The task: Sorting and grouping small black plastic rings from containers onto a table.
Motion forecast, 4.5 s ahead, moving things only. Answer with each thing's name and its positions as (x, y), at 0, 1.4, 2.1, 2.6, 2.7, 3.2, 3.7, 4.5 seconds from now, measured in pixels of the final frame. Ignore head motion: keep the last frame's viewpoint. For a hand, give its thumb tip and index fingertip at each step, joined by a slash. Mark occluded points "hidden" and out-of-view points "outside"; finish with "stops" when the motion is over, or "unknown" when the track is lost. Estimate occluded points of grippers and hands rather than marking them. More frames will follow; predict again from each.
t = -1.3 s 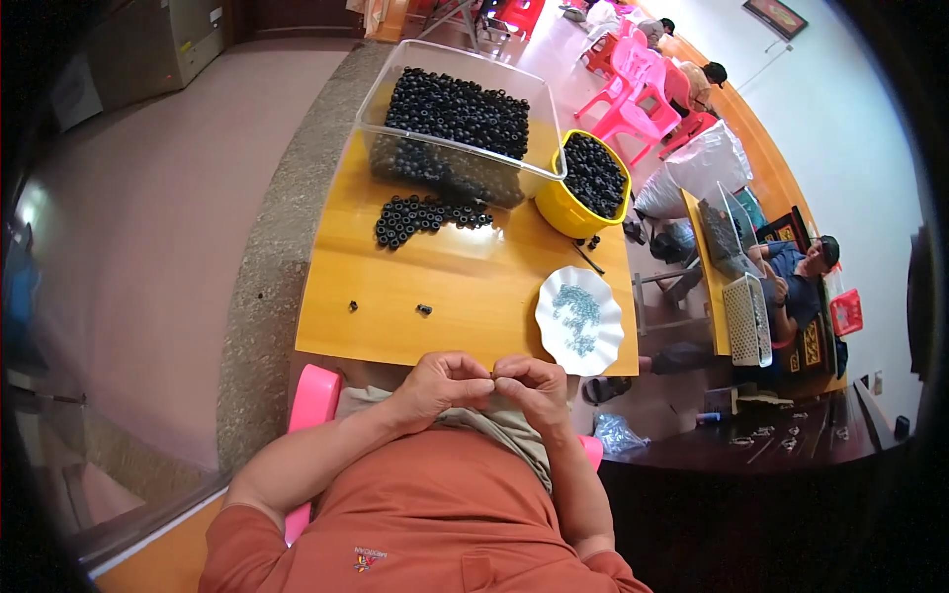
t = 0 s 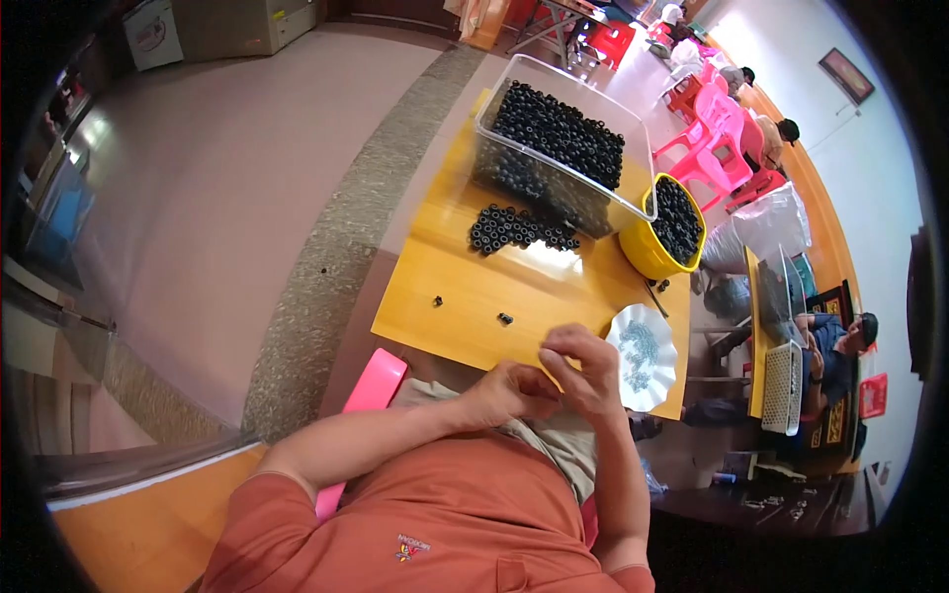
small black plastic insert: (437, 301) (566, 353) (557, 384) (559, 391) (558, 391) (557, 389) (555, 392) (552, 395)
right hand: (544, 354)/(543, 350) (565, 360)/(568, 351) (563, 387)/(559, 382) (563, 394)/(559, 392) (562, 395)/(559, 392) (564, 392)/(561, 393) (562, 391)/(559, 393) (556, 395)/(554, 397)

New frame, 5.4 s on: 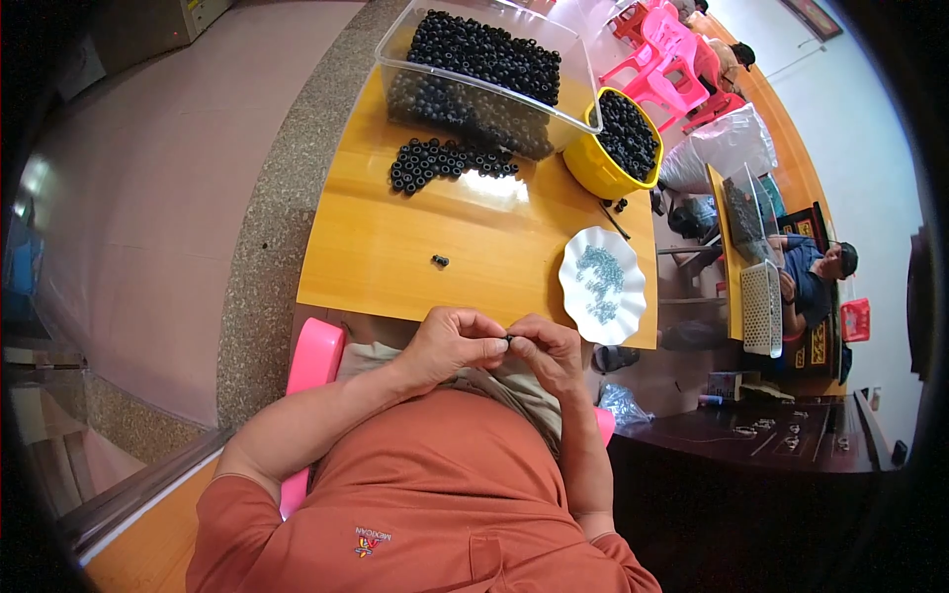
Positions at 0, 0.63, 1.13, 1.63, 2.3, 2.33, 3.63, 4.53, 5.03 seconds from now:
right hand: (513, 340)/(509, 337) (511, 349)/(512, 345) (514, 360)/(514, 355) (514, 348)/(506, 345) (516, 348)/(511, 343) (516, 348)/(512, 343) (498, 354)/(511, 329) stops

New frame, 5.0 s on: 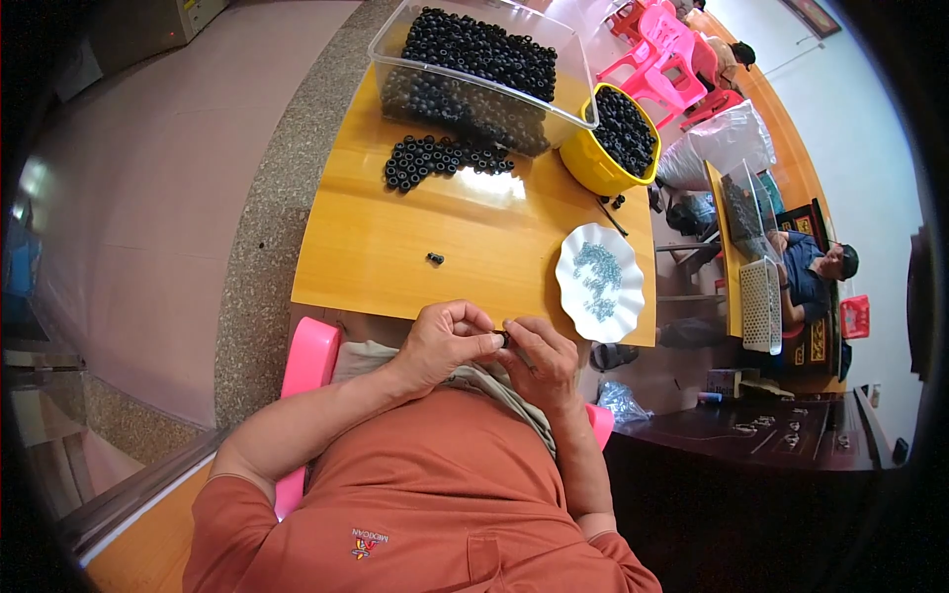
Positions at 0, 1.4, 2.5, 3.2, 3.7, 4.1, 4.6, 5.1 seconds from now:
small black plastic insert: (503, 338) (536, 312) hidden hidden hidden hidden hidden hidden
black plastic ring: (503, 339) (536, 314) hidden hidden hidden hidden hidden hidden
black plastic ring: hidden hidden hidden (504, 191) (506, 203) (507, 220) (504, 267) (499, 326)
right hand: (496, 349)/(510, 325) (530, 319)/(546, 301) (515, 197)/(518, 172) (507, 199)/(514, 190) (507, 208)/(517, 201) (504, 228)/(513, 216) (497, 325)/(504, 308) (498, 340)/(501, 321)

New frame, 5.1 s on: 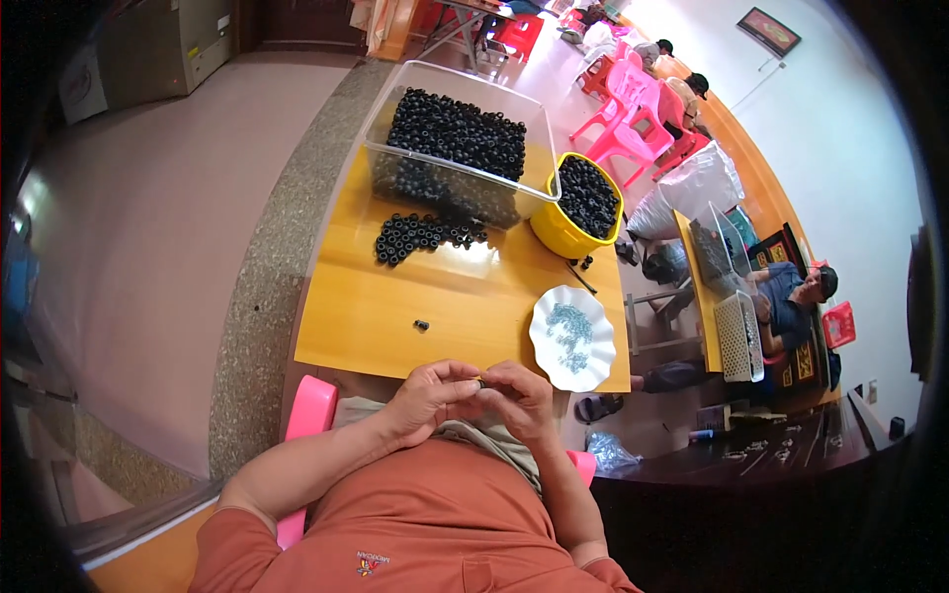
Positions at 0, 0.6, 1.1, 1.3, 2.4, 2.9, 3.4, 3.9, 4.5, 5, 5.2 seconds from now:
right hand: (479, 394)/(481, 377) (475, 397)/(476, 380) (471, 399)/(479, 379) (473, 404)/(475, 385) (564, 361)/(563, 360) (563, 362)/(561, 355) (559, 364)/(559, 359) (563, 356)/(566, 349) stops

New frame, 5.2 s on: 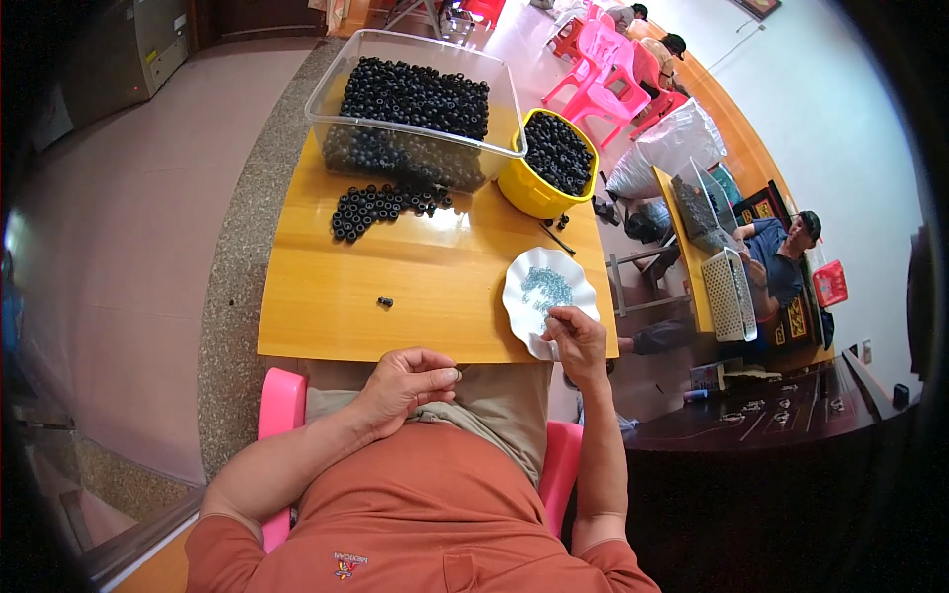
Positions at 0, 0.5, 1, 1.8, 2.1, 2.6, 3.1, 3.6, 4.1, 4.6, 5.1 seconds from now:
black plastic ring: (458, 375) (456, 375) (471, 377) (468, 383) (465, 382) (461, 373) (460, 368) (461, 370) (466, 378) (466, 399) hidden
pinch of tiny blue beads: (549, 316) (556, 318) (474, 373) (470, 382) (467, 382) hidden hidden hidden hidden hidden hidden
left hand: (448, 372)/(451, 367) (447, 370)/(453, 364) (460, 374)/(468, 378) (458, 379)/(464, 385) (457, 376)/(463, 383) (453, 370)/(456, 378) (452, 369)/(458, 376) (454, 375)/(457, 375) (457, 382)/(458, 377) (463, 399)/(459, 392) (453, 376)/(451, 373)
right hand: (549, 322)/(549, 317) (556, 319)/(551, 322) (477, 377)/(477, 372) (471, 389)/(467, 380) (470, 393)/(471, 382) (530, 340)/(535, 332) (465, 385)/(466, 370) (466, 381)/(466, 370) (470, 389)/(470, 380) (472, 407)/(470, 398) (467, 366)/(463, 357)

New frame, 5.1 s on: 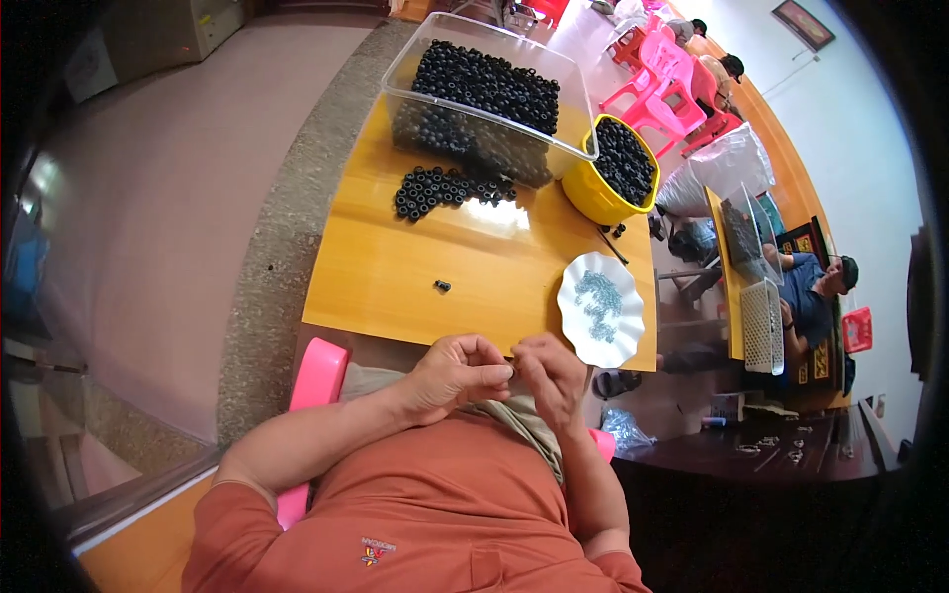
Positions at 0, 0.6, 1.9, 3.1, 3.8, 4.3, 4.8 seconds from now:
small black plastic insert: (445, 286) (443, 286) (487, 286) (503, 288) (514, 338) (510, 354) (507, 357)
left hand: (502, 368)/(500, 365) (509, 387)/(508, 379) (507, 379)/(504, 373) (504, 373)/(500, 369) (496, 354)/(494, 352) (499, 358)/(497, 355) (499, 361)/(499, 357)
right hand: (516, 360)/(513, 351) (450, 295)/(452, 284) (490, 296)/(490, 283) (505, 295)/(502, 281) (520, 343)/(517, 334) (517, 358)/(515, 349) (512, 364)/(513, 355)

